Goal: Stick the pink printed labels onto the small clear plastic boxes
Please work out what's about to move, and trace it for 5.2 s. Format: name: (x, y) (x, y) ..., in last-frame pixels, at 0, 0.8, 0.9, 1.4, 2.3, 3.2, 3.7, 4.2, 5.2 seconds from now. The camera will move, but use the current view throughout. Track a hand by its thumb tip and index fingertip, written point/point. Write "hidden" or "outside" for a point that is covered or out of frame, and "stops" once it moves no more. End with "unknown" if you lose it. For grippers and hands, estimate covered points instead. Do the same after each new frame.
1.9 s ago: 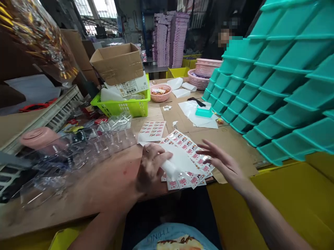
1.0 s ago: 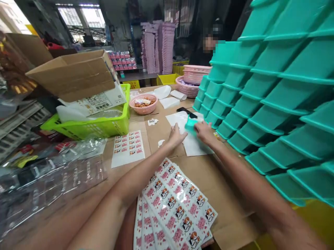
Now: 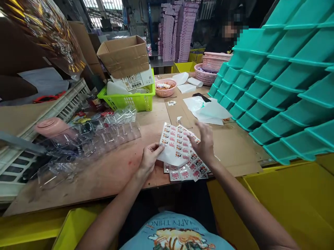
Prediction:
partly used pink label sheet: (175, 144) (169, 147) (150, 145) stops
small clear plastic box: hidden hidden hidden hidden (151, 142) (168, 150) stops
pink printed label: hidden (180, 129) (177, 129) (176, 134) (162, 109) (170, 151) stops
left hand: (166, 146)/(166, 146) (165, 143)/(167, 143) (169, 140)/(175, 144) (164, 140)/(160, 130) (159, 144)/(161, 140) (172, 154)/(174, 148) stops
right hand: (183, 137)/(185, 126) (185, 127)/(184, 127) (180, 133)/(182, 131) (180, 135)/(181, 136) (157, 133)/(165, 114) (193, 160)/(178, 157) (193, 162)/(179, 157) (191, 160)/(179, 156) (185, 160)/(177, 157)

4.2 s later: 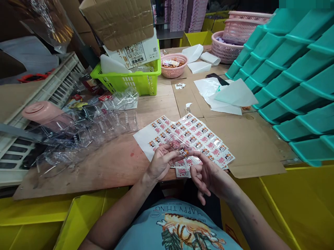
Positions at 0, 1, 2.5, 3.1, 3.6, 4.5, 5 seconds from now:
partly used pink label sheet: (155, 137) (155, 137) (184, 142) (182, 143) (184, 146) (185, 149) (185, 149)
left hand: (182, 152)/(183, 144) (181, 151)/(183, 144) (185, 141)/(182, 137) (179, 137)/(179, 138) (178, 137)/(179, 137) (181, 137)/(180, 135) (181, 137)/(180, 136)
right hand: (206, 162)/(189, 154) (198, 161)/(187, 154) unknown

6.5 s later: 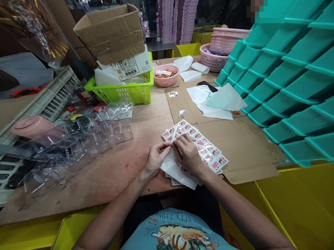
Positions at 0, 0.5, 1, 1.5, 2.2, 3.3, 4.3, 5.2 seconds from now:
partly used pink label sheet: (177, 160) (176, 161) (173, 155) (173, 159) (166, 152) (145, 143) stops
small clear plastic box: hidden hidden hidden hidden hidden (133, 132) (160, 147) (167, 153)
pink printed label: hidden hidden hidden (168, 140) (183, 129) (164, 123) (178, 128) (169, 153)
left hand: (173, 147)/(173, 145) (172, 149)/(173, 146) (170, 145)/(170, 144) (171, 147)/(170, 144) (169, 140)/(173, 142) (140, 139)/(140, 117) (161, 143)/(162, 138) (171, 157)/(173, 150)
right hand: (173, 145)/(172, 149) (176, 137)/(173, 133) (172, 141)/(170, 139) (171, 145)/(167, 145) (189, 129)/(190, 130) (164, 147)/(168, 127) (178, 166)/(179, 139) (185, 176)/(177, 159)

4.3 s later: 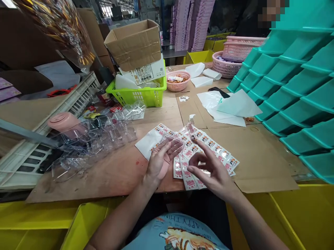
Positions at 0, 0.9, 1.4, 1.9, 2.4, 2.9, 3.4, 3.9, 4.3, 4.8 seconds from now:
small clear plastic box: (171, 147) (179, 153) (178, 152) (178, 152) (178, 154) (179, 155) (181, 158) (183, 160) (192, 160) hidden
pink printed label: (191, 130) (181, 153) (180, 152) (180, 153) (180, 154) (181, 154) (183, 156) (185, 159) (194, 158) hidden
left hand: (172, 143)/(174, 139) (182, 157)/(184, 151) (182, 157)/(183, 150) (182, 157)/(183, 150) (180, 159)/(181, 152) (176, 151)/(179, 151) (178, 156)/(181, 155) (182, 158)/(186, 159) (187, 155)/(191, 154) (171, 139)/(164, 128)
right hand: (189, 166)/(191, 140) (195, 176)/(187, 160) (193, 173)/(185, 158) (192, 172)/(184, 157) (189, 170)/(182, 159) (190, 156)/(186, 163) (191, 158)/(189, 164) (191, 158)/(192, 164) (198, 157)/(206, 143) unknown

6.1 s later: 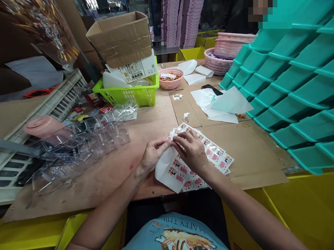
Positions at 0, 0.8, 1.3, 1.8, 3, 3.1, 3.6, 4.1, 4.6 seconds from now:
partly used pink label sheet: (174, 161) (156, 156) (160, 163) stops
fanned stack of pink label sheets: (202, 157) (202, 157) (202, 157) (202, 157) (204, 167) (204, 168) (205, 163) stops
small clear plastic box: hidden hidden hidden (134, 136) (162, 140) (158, 143) (177, 153) (178, 156) (178, 156)
pink printed label: (172, 138) (182, 139) (185, 136) (167, 116) (192, 136) (193, 137) (182, 158) stops
left hand: (172, 144)/(175, 144) (175, 134)/(183, 136) (145, 141)/(135, 122) (140, 136)/(139, 127) (177, 146)/(171, 145) (174, 147)/(169, 149) (173, 154)/(174, 144) (178, 160)/(176, 152) (178, 161)/(178, 152)
right hand: (175, 143)/(171, 141) (186, 139)/(189, 136) (187, 139)/(187, 137) (163, 149)/(170, 125) (202, 147)/(198, 143) (202, 149)/(198, 144) (201, 171)/(193, 164) (195, 171)/(189, 165) (194, 170)/(188, 164)

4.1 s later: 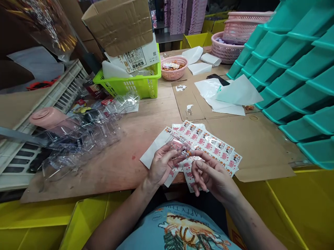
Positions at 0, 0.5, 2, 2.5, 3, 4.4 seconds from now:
partly used pink label sheet: (161, 156) (161, 156) (161, 156) (161, 156) (161, 156) (172, 165)
left hand: (179, 151)/(178, 143) (179, 151)/(180, 143) (175, 146)/(177, 144) (176, 150)/(178, 149) (181, 151)/(183, 149) (172, 139)/(174, 137)
right hand: (197, 162)/(190, 155) (196, 161)/(190, 155) (191, 158)/(186, 152) (191, 156)/(187, 154) (194, 158)/(198, 141) unknown

